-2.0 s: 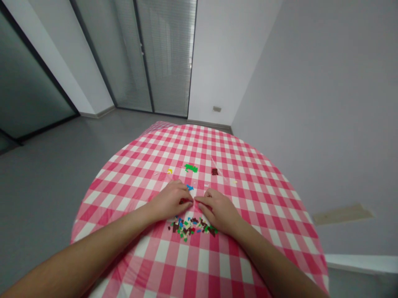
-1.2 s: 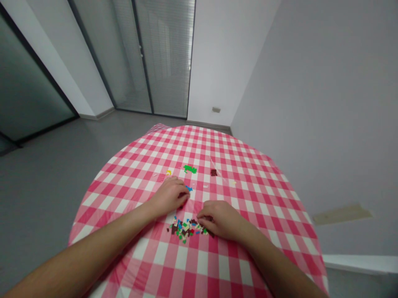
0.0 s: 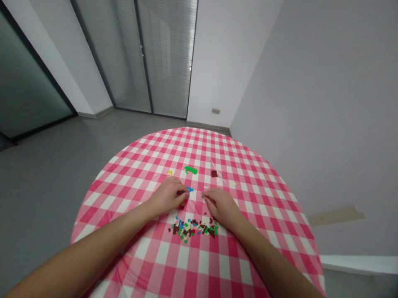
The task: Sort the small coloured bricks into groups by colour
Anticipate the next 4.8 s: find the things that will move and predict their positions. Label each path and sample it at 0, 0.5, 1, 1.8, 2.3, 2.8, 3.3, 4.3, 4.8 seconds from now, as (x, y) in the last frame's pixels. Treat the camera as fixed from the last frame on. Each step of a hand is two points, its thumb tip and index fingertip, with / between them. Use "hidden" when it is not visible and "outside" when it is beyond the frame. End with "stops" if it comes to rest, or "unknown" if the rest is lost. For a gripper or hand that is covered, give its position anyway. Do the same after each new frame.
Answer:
small green brick: (203, 196) (202, 198) (200, 197) (198, 173) hidden hidden hidden hidden hidden
small blue brick: hidden hidden hidden hidden hidden (189, 221) (187, 219) (191, 211) (195, 201)
left hand: (187, 192)/(186, 199) (187, 192)/(186, 199) (187, 191)/(185, 199) (176, 210)/(178, 217) (178, 219)/(176, 223) (175, 187)/(175, 190) (174, 184)/(175, 188) (175, 185)/(181, 188) (174, 187)/(181, 188)
right hand: (206, 198)/(202, 197) (212, 201)/(206, 203) (202, 197)/(200, 200) (199, 174)/(198, 176) (211, 189)/(208, 191) (202, 212)/(201, 217) (190, 224)/(189, 226) (194, 212)/(193, 217) (200, 204)/(197, 204)

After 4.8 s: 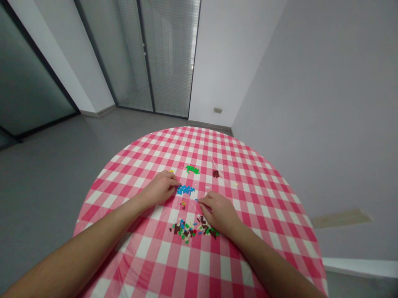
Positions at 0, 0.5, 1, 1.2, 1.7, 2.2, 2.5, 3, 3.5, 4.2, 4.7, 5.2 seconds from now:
small white brick: hidden hidden hidden hidden hidden hidden hidden hidden hidden (199, 206) (208, 190) (207, 191)
small brown brick: hidden hidden hidden hidden hidden hidden hidden hidden hidden hidden (206, 214) (212, 200)
left hand: (176, 186)/(183, 188) (174, 187)/(182, 190) (177, 209)/(180, 216) (184, 210)/(186, 213) (192, 203)/(195, 206) (173, 185)/(175, 188) (173, 187)/(176, 190) (175, 189)/(178, 195) (175, 188)/(178, 193) (175, 187)/(178, 193) (177, 188)/(182, 191) (177, 188)/(182, 191)
right hand: (201, 204)/(198, 204) (195, 206)/(192, 203) (195, 224)/(197, 229) (196, 216)/(195, 222) (197, 206)/(197, 206) (201, 203)/(198, 204) (200, 203)/(197, 203) (200, 206)/(196, 207) (200, 217)/(199, 220) (202, 207)/(201, 212) (211, 190)/(211, 192) (203, 215)/(200, 218)

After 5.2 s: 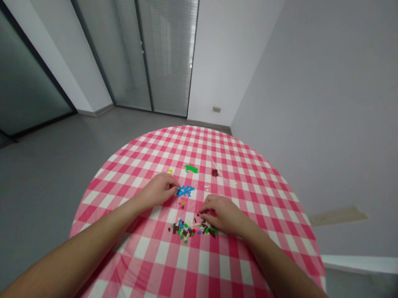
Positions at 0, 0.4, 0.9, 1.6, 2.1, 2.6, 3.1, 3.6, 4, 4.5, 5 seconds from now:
small brown brick: (211, 199) (215, 189) (219, 189) (217, 181) (214, 178) (214, 178) (214, 178) (214, 178) (214, 178) hidden hidden
small brown brick: hidden (216, 218) (216, 218) (216, 218) (216, 218) (214, 218) (221, 185) (217, 183) (217, 179) stops
small brown brick: hidden (205, 214) (205, 214) (205, 214) (205, 214) (205, 214) (205, 214) (205, 214) (205, 214) (206, 214) (218, 183)
right hand: (202, 215)/(199, 217) (217, 191)/(213, 191) (222, 191)/(217, 190) (220, 188)/(217, 182) (218, 193)/(212, 189) (219, 218)/(215, 222) (222, 187)/(220, 189) (221, 188)/(216, 188) (216, 191)/(212, 189) (207, 213)/(205, 216) (221, 185)/(217, 185)

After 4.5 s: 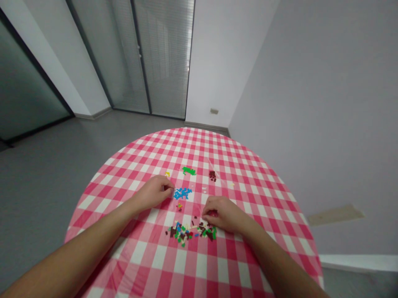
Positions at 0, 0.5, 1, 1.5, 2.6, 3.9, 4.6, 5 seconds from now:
small brown brick: (203, 216) (215, 185) (214, 182) (215, 182) hidden hidden hidden hidden
small brown brick: (195, 218) (195, 218) (195, 218) (194, 218) (216, 184) stops
small cream brick: hidden hidden hidden hidden hidden (191, 226) (222, 187) (235, 189)
left hand: (170, 189)/(174, 193) (170, 190)/(174, 194) (172, 191)/(175, 196) (187, 219)/(190, 224) (186, 216)/(185, 222) (168, 221)/(176, 229) (172, 206)/(178, 211) (173, 205)/(177, 210)
right hand: (204, 214)/(203, 218) (219, 187)/(215, 187) (218, 187)/(213, 184) (199, 218)/(195, 222) (219, 191)/(215, 194) (195, 228)/(193, 232) (227, 189)/(223, 188) (241, 190)/(237, 191)

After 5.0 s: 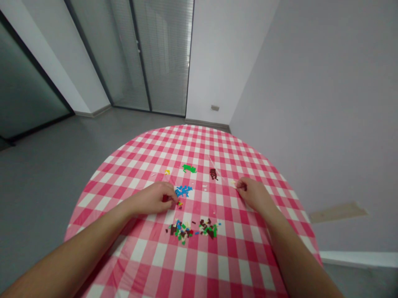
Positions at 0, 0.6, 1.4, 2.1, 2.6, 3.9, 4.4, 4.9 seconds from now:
small brown brick: (193, 222) (193, 222) (193, 222) (193, 222) (193, 222) (201, 197) (215, 186) (214, 180)
left hand: (173, 203)/(178, 208) (173, 205)/(178, 211) (174, 206)/(179, 210) (193, 207)/(199, 206) (192, 205)/(195, 206) (180, 204)/(181, 209) (183, 212)/(186, 217) (179, 209)/(186, 216)
right hand: (242, 187)/(238, 189) (236, 185)/(234, 186) (211, 198)/(209, 200) (205, 197)/(200, 197) (204, 208)/(199, 209) (204, 200)/(200, 197) (216, 188)/(217, 189) (220, 185)/(215, 184)

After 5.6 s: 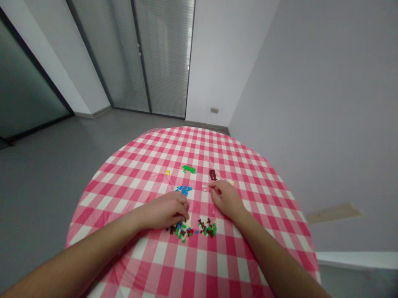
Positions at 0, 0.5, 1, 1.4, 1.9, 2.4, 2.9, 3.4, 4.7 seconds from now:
small yellow brick: (187, 220) (180, 193) (165, 171) (164, 172) (164, 172) (165, 172) (163, 171) (166, 172) (167, 173)
small brown brick: hidden (208, 219) (208, 219) (208, 220) (216, 186) (218, 187) (216, 184) (216, 182) (213, 177)
left hand: (187, 216)/(187, 226) (180, 191)/(181, 196) (165, 169)/(163, 170) (163, 170)/(162, 172) (163, 171)/(164, 172) (163, 171)/(165, 173) (160, 170)/(162, 167) (164, 172)/(166, 171) (178, 197)/(181, 201)
right hand: (212, 189)/(208, 187) (209, 192)/(205, 191) (212, 216)/(206, 220) (214, 222)/(207, 225) (219, 187)/(216, 186) (220, 188)/(218, 187) (217, 186)/(215, 186) (218, 185)/(215, 185) (217, 188)/(212, 175)

